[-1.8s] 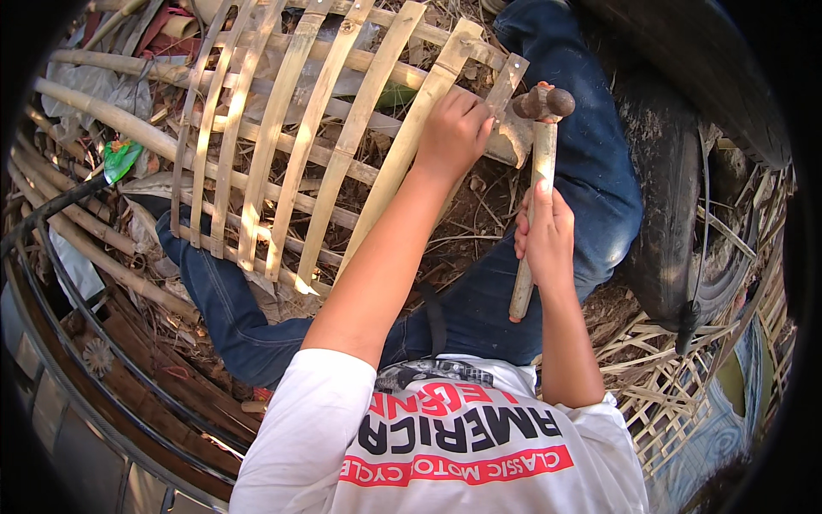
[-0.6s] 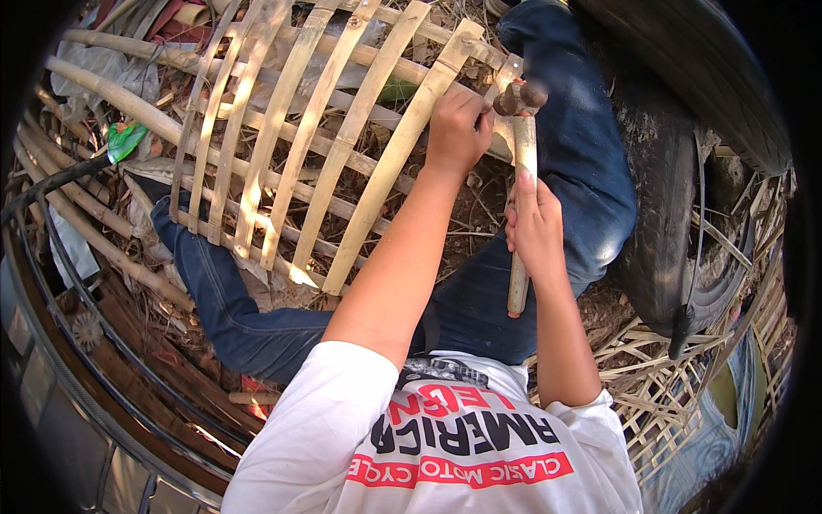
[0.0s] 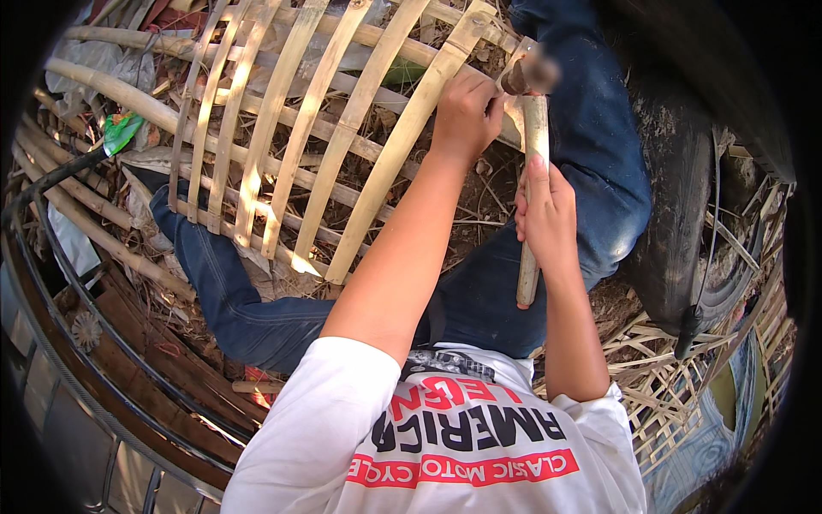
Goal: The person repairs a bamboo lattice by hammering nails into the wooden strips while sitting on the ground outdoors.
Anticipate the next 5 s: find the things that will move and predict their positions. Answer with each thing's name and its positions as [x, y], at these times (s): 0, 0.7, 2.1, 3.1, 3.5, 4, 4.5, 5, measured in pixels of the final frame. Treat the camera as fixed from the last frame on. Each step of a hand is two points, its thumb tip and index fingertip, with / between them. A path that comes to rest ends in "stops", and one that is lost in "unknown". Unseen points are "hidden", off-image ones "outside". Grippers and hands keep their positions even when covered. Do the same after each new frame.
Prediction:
wooden-handled hammer: [537, 157] [547, 160] [538, 163] [548, 162] [545, 163] [560, 165] [550, 163] [544, 157]
bamboo lattice panel: [327, 128] [332, 131] [327, 130] [324, 140] [326, 139] [326, 141] [322, 151] [320, 148]
left hand: [502, 94]/[497, 96] [505, 94]/[501, 95] [505, 121]/[500, 80] [503, 122]/[502, 80] [504, 120]/[504, 79] [502, 119]/[503, 78] [502, 123]/[502, 81] [502, 116]/[503, 75]
right hand: [535, 154]/[522, 187] [545, 159]/[528, 192] [528, 158]/[520, 176] [541, 158]/[525, 182] [533, 158]/[526, 182] [550, 160]/[540, 187] [541, 162]/[539, 180] [535, 155]/[536, 175]

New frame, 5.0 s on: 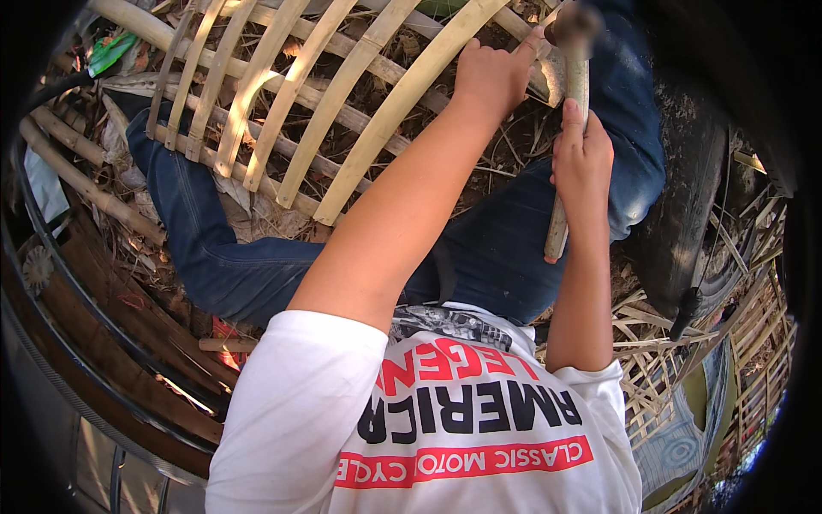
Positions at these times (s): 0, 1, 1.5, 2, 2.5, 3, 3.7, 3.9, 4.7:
wooden-handled hammer: [575, 113] [575, 117] [596, 134] [586, 135] [576, 133] [591, 125] [574, 122] [575, 112] [580, 112]
bamboo lattice panel: [329, 75] [327, 80] [343, 62] [356, 43] [356, 40] [349, 49] [341, 58] [340, 53] [353, 48]
left hand: [529, 72]/[537, 34] [531, 73]/[538, 33] [535, 72]/[541, 34] [527, 56]/[557, 28] [529, 54]/[553, 37] [536, 55]/[551, 36] [539, 59]/[558, 31] [544, 49]/[563, 23] [539, 57]/[556, 29]
right hand: [569, 108]/[562, 130] [568, 108]/[564, 133] [592, 129]/[573, 155] [580, 132]/[564, 155] [569, 132]/[557, 154] [579, 127]/[570, 149] [564, 123]/[557, 149] [570, 121]/[561, 145] [573, 111]/[566, 141]

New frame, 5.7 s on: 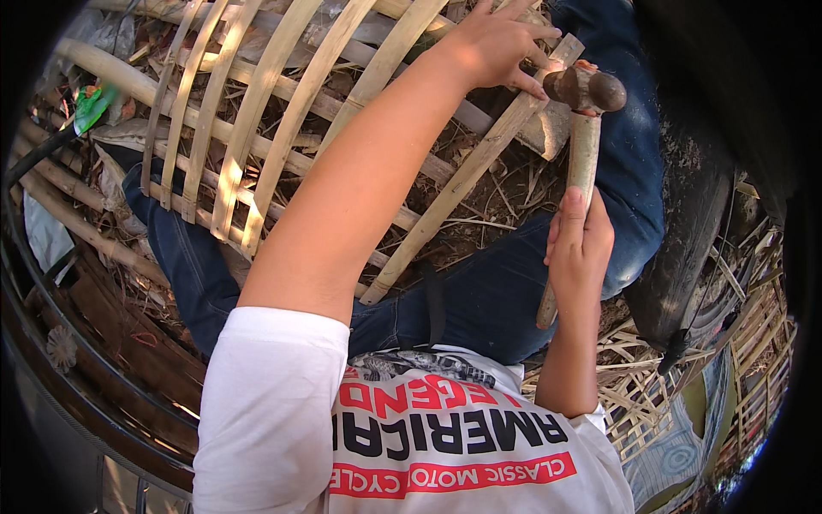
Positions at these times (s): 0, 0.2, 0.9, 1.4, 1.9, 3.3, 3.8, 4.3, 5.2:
wooden-handled hammer: [579, 180] [571, 168] [605, 180] [602, 176] [587, 159] [539, 149] [533, 147] [527, 144] [524, 137]
bamboo lattice panel: [324, 113] [326, 111] [321, 119] [325, 126] [317, 135] [346, 95] [341, 95] [342, 98] [335, 98]
left hand: [534, 88]/[546, 71] [538, 95]/[551, 74] [542, 93]/[543, 74] [546, 96]/[550, 76] [547, 88]/[546, 68] [481, 85]/[493, 62] [482, 84]/[500, 62] [484, 78]/[503, 58] [421, 226]/[401, 196]
right hand: [570, 182]/[560, 201] [562, 167]/[553, 186] [586, 184]/[576, 203] [586, 180]/[576, 199] [571, 162]/[570, 182] [511, 129]/[521, 131] [504, 130]/[513, 133] [499, 132]/[510, 136] [499, 115]/[511, 127]

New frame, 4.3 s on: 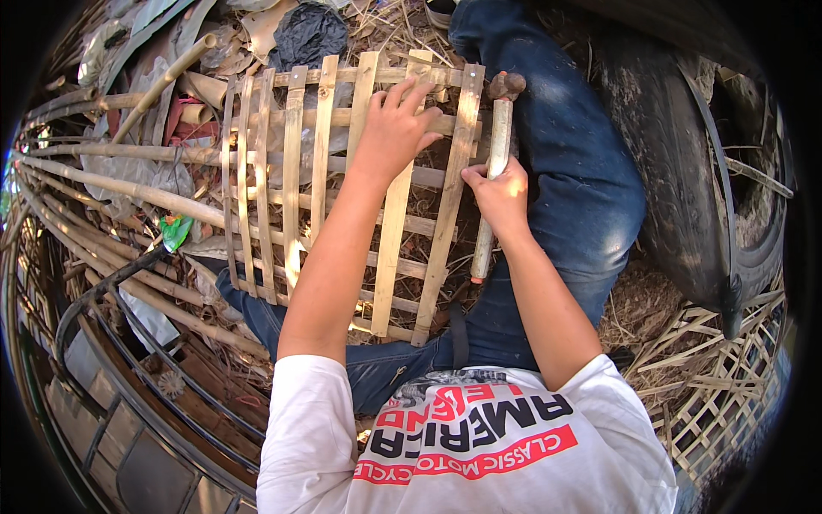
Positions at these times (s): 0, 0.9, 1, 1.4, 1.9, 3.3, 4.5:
wooden-handled hammer: [496, 170] [499, 163] [497, 162] [496, 155] [501, 126] [502, 120] [509, 136]
bamboo lattice panel: [339, 198] [340, 197] [340, 196] [338, 195] [335, 201] [329, 224] [340, 199]
left hand: [434, 136]/[437, 112] [435, 271]/[413, 252] [438, 286]/[413, 262] [444, 281]/[426, 250] [443, 289]/[426, 256] [442, 312]/[416, 262] [447, 140]/[453, 111]
right hand: [466, 172]/[480, 170] [469, 156]/[487, 160] [468, 154]/[486, 157] [473, 147]/[487, 148] [490, 127]/[495, 114] [476, 119]/[493, 115] [480, 133]/[495, 125]

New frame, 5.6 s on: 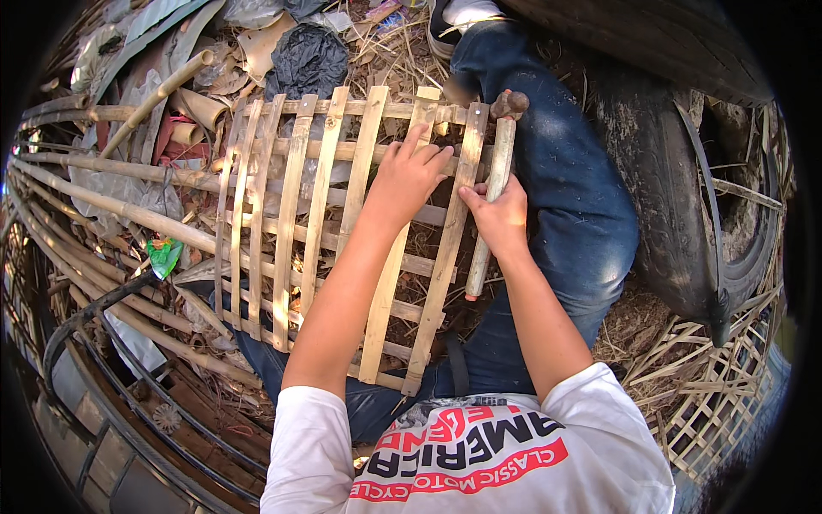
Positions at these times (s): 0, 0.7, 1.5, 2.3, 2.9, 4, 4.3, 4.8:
wooden-handled hammer: [496, 188] [492, 191] [522, 194] [521, 211] [527, 205] [556, 205] [546, 211] [538, 222]
bamboo lattice panel: [334, 231] [334, 237] [335, 238] [340, 246] [338, 253] [339, 228] stops
left hand: [439, 177]/[450, 149] [443, 189]/[433, 147] [465, 239]/[449, 185] [475, 236]/[470, 181] [476, 233]/[470, 180] [457, 260]/[458, 188] [453, 261]/[456, 188] [459, 258]/[461, 186]
right hand: [462, 190]/[481, 184] [459, 190]/[480, 187] [502, 184]/[507, 207] [511, 222]/[531, 224] [514, 213]/[537, 219] [548, 208]/[558, 224] [538, 218]/[552, 231] [530, 229]/[545, 239]

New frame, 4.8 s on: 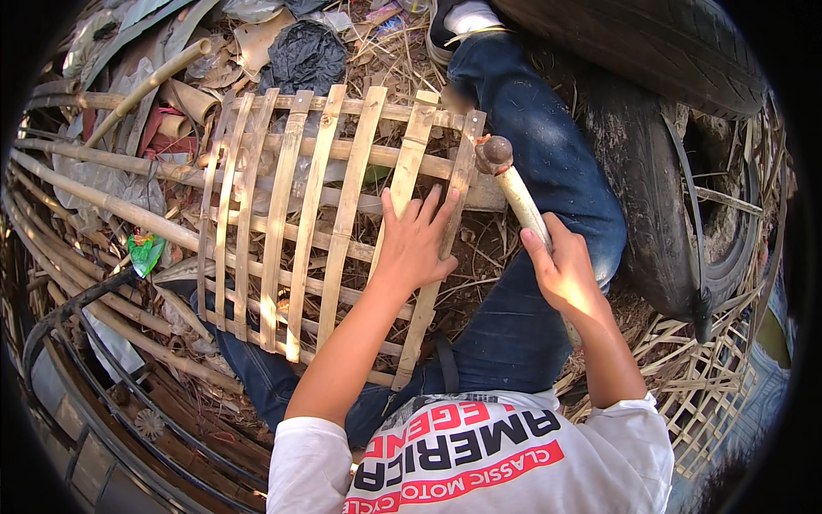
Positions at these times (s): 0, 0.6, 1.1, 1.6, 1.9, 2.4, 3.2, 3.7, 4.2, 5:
wooden-handled hammer: [532, 224] [521, 223] [519, 208] [528, 217] [540, 209] [517, 212] [527, 216] [529, 206] [534, 222] [524, 202]
bamboo lattice panel: [326, 226] [322, 235] [324, 247] [324, 254] [324, 255] [325, 258] [332, 270] [326, 271] [333, 279] [325, 238]
left hand: [449, 260]/[454, 188] [456, 254]/[458, 186] [458, 250]/[462, 183] [460, 251]/[465, 187] [461, 249]/[464, 185] [461, 249]/[468, 187] [467, 250]/[473, 204] [464, 244]/[471, 207] [465, 242]/[470, 208] [462, 237]/[443, 178]
right hand: [525, 230]/[537, 240] [510, 232]/[530, 236] [517, 219]/[536, 226] [514, 226]/[533, 231] [517, 220]/[535, 225] [511, 221]/[534, 225] [509, 229]/[534, 231] [516, 213]/[540, 218] [521, 234]/[544, 243] [509, 192]/[511, 212]

